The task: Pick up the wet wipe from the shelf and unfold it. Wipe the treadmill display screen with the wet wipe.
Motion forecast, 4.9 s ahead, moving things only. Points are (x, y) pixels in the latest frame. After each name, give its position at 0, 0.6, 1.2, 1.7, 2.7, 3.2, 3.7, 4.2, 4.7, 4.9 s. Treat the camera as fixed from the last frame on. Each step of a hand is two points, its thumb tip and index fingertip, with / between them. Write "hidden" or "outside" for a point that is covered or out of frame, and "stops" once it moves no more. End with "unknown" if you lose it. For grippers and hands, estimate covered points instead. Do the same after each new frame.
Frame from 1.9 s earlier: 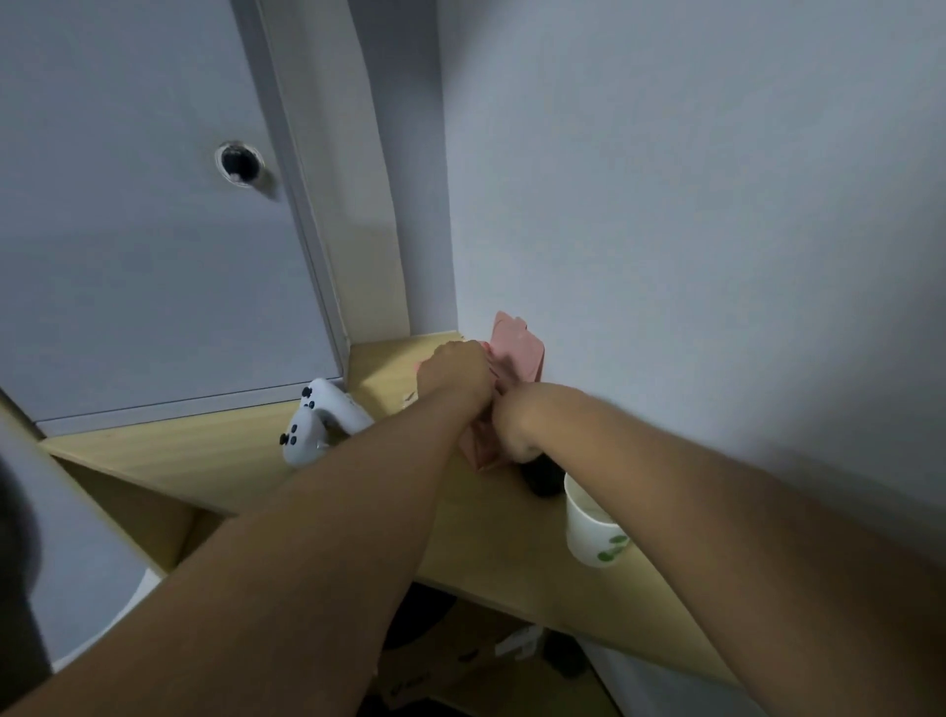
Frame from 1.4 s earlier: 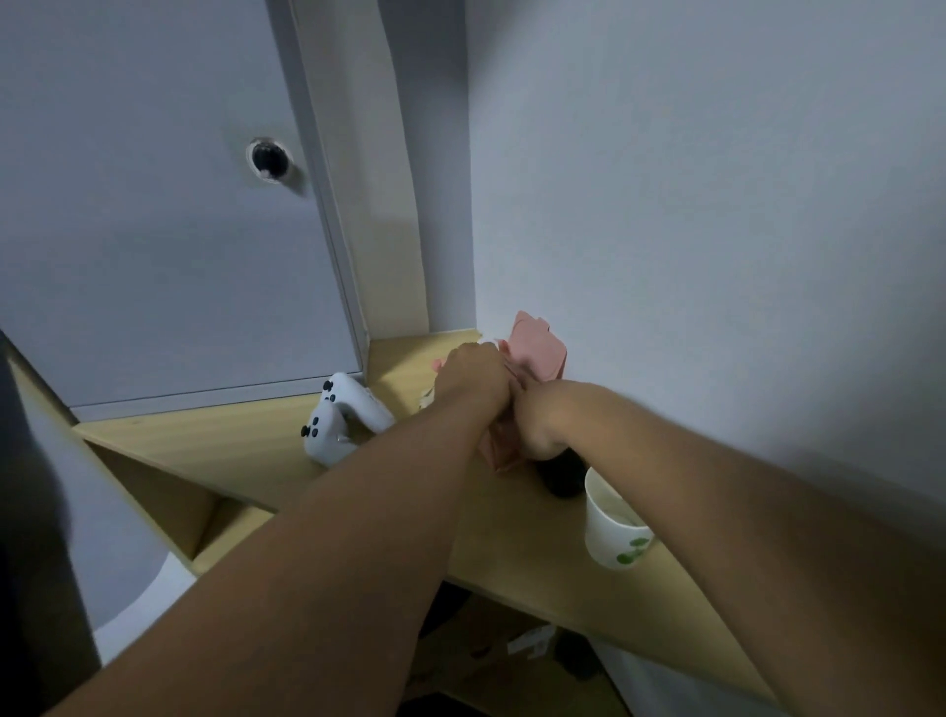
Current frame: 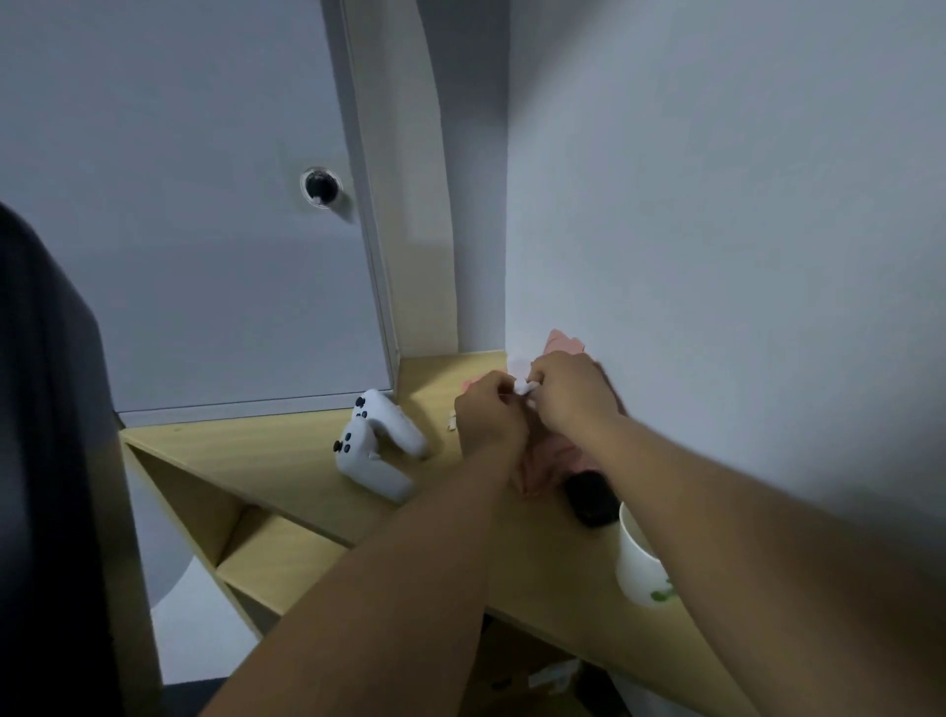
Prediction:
white wet wipe: (522, 383) (530, 378) (531, 361) (521, 367) (532, 317) (545, 297) outside hidden hidden hidden
left hand: (507, 394)/(524, 390) (546, 383)/(522, 356) (513, 360)/(508, 363) (492, 347)/(491, 352) (480, 299)/(484, 288) (534, 229)/(529, 211) unknown
right hand: (532, 391)/(533, 392) (529, 351)/(540, 348) (545, 344)/(538, 351) (522, 345)/(545, 357) (563, 249)/(540, 251) (661, 23)/(592, 193) unknown

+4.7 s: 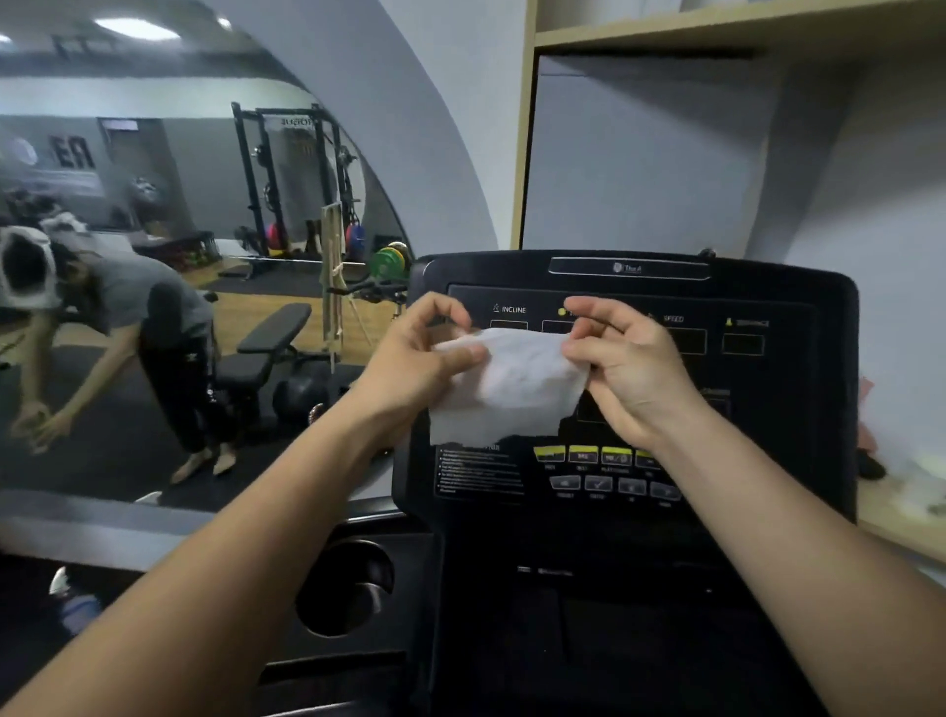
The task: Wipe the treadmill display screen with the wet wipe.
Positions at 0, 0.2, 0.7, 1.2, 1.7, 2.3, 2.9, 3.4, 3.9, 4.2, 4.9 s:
white wet wipe: (510, 384) (507, 415) (477, 427) (517, 364) (524, 327) (500, 347) (512, 340) (516, 323) (492, 304) (485, 326) (496, 324)
left hand: (484, 354)/(471, 330) (471, 380)/(480, 374) (439, 371)/(476, 368) (467, 314)/(474, 305) (468, 280)/(494, 279) (474, 336)/(476, 298) (469, 343)/(471, 293) (520, 373)/(517, 316) (498, 319)/(467, 265) (478, 348)/(459, 295) (491, 339)/(487, 285)
right hand: (558, 356)/(561, 308) (560, 367)/(562, 314) (525, 394)/(528, 384) (547, 306)/(567, 313) (577, 271)/(582, 274) (538, 326)/(509, 293) (498, 364)/(486, 329) (484, 377)/(481, 300) (469, 345)/(458, 267) (470, 369)/(459, 296) (490, 347)/(482, 281)

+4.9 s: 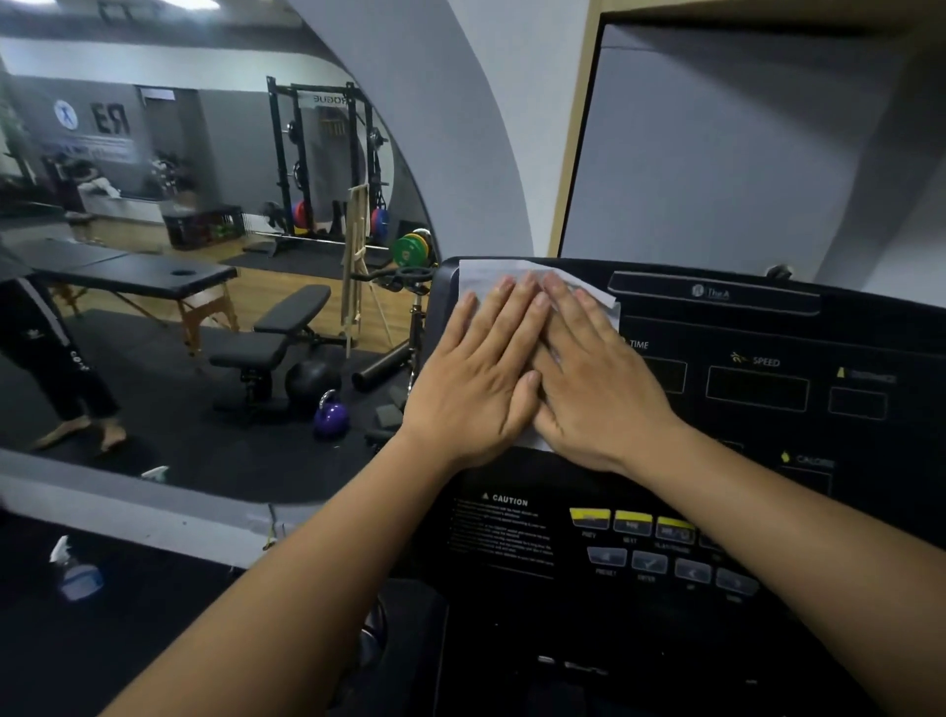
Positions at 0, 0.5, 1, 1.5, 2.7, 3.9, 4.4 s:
white wet wipe: (535, 347) (504, 427) (489, 468) (521, 378) (562, 517) (663, 440) (704, 386)
left hand: (528, 366)/(528, 297) (511, 456)/(490, 378) (491, 506)/(469, 431) (523, 401)/(525, 320) (581, 556)/(558, 467) (680, 514)/(650, 372) (714, 453)/(694, 297)
right hand: (526, 376)/(523, 292) (503, 477)/(499, 390) (493, 522)/(479, 433) (513, 425)/(510, 333) (565, 580)/(564, 472) (663, 518)/(679, 378) (702, 452)/(725, 310)

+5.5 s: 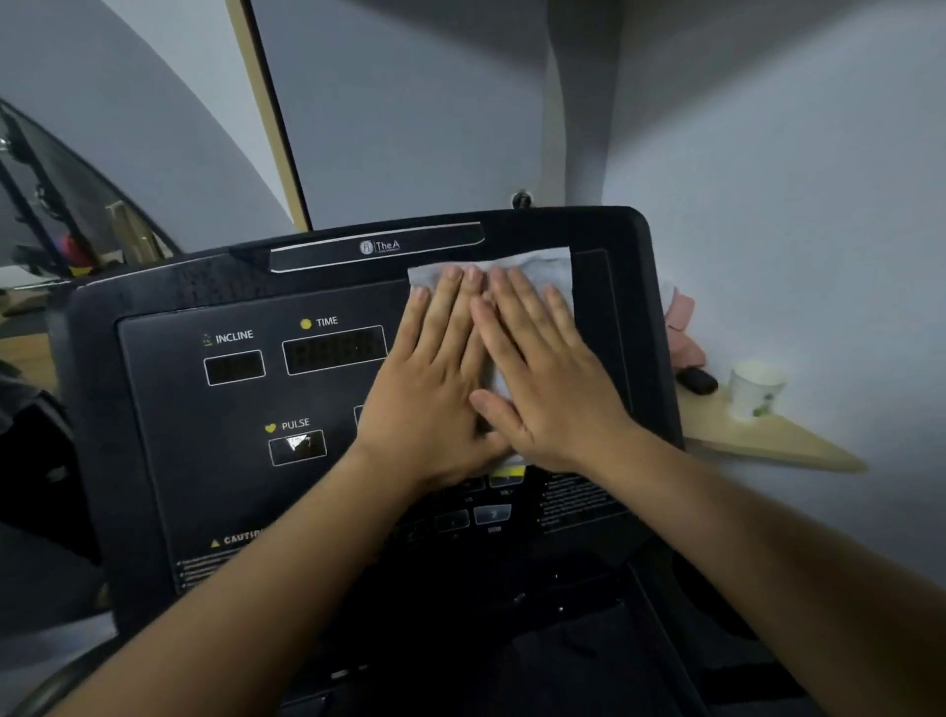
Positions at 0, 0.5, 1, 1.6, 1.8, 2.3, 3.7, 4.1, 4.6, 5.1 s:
white wet wipe: (494, 355) (572, 290) (580, 449) (585, 469) (569, 417) (358, 313) (218, 483) (181, 378) (215, 562) (290, 500)
left hand: (527, 404)/(486, 288) (602, 331)/(562, 212) (603, 528)/(567, 408) (617, 538)/(575, 431) (605, 504)/(560, 359) (390, 386)/(333, 226) (238, 507)/(184, 434) (190, 377)/(138, 297) (238, 606)/(185, 516) (317, 571)/(258, 456)
right hand: (473, 384)/(484, 293) (567, 306)/(587, 211) (575, 476)/(581, 384) (584, 504)/(592, 422) (570, 438)/(578, 347) (359, 313)/(360, 219) (235, 532)/(209, 426) (184, 434)/(162, 298) (232, 618)/(204, 503) (304, 547)/(292, 431)

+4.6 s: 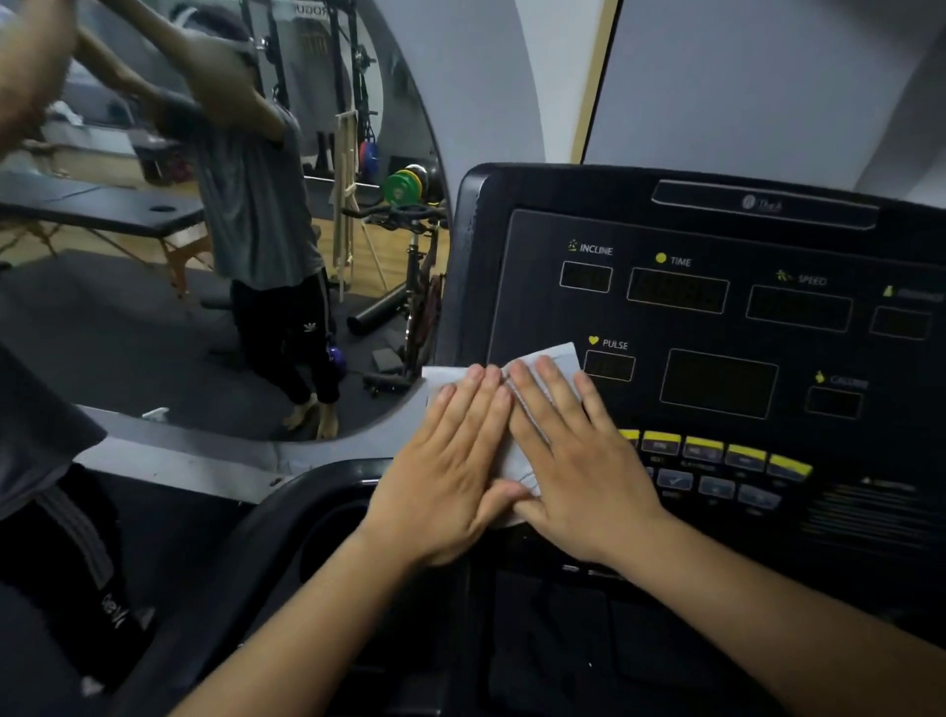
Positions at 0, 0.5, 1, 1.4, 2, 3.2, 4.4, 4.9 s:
white wet wipe: (507, 433) (580, 408) (681, 284) (713, 412) (810, 485) outside (913, 301) (699, 260)
left hand: (521, 475)/(498, 386) (588, 477)/(566, 360) (705, 361)/(677, 221) (732, 487)/(706, 350) (831, 557)/(816, 431) outside (925, 285)/(919, 209) (707, 229)/(696, 164)
right hand: (501, 484)/(508, 382) (576, 453)/(598, 350) (669, 330)/(705, 219) (704, 458)/(728, 348) (812, 539)/(829, 436) outside (924, 271)/outside (718, 216)/(730, 181)

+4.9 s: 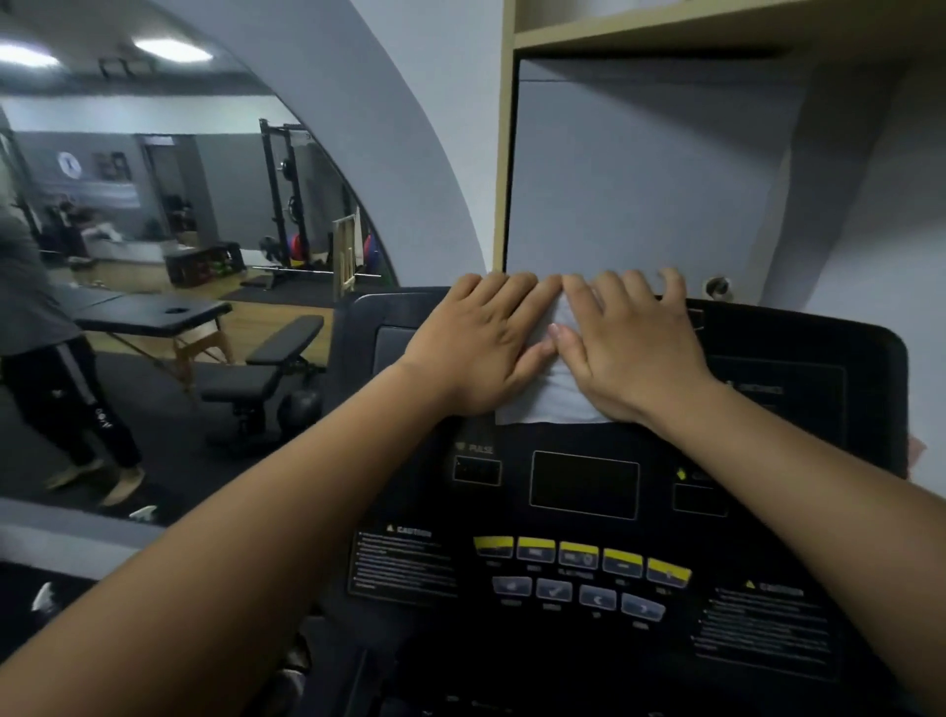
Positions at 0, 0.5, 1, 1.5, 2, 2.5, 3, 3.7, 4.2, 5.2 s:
white wet wipe: (557, 362) (362, 424) (381, 365) (389, 470) (445, 483) (592, 412) (626, 450) (742, 428) (786, 411) (683, 522)
left hand: (551, 337)/(544, 279) (359, 445)/(344, 367) (374, 382)/(363, 308) (397, 515)/(403, 421) (440, 516)/(433, 436) (630, 455)/(608, 360) (636, 516)/(610, 395) (746, 498)/(736, 399) (679, 503)/(678, 405) (624, 537)/(595, 426)
right hand: (560, 325)/(582, 290) (360, 425)/(371, 347) (388, 371)/(406, 296) (408, 482)/(418, 404) (444, 497)/(463, 420) (597, 470)/(620, 389) (632, 499)/(644, 427) (757, 471)/(763, 400) (740, 455)/(749, 384) (658, 591)/(629, 520)

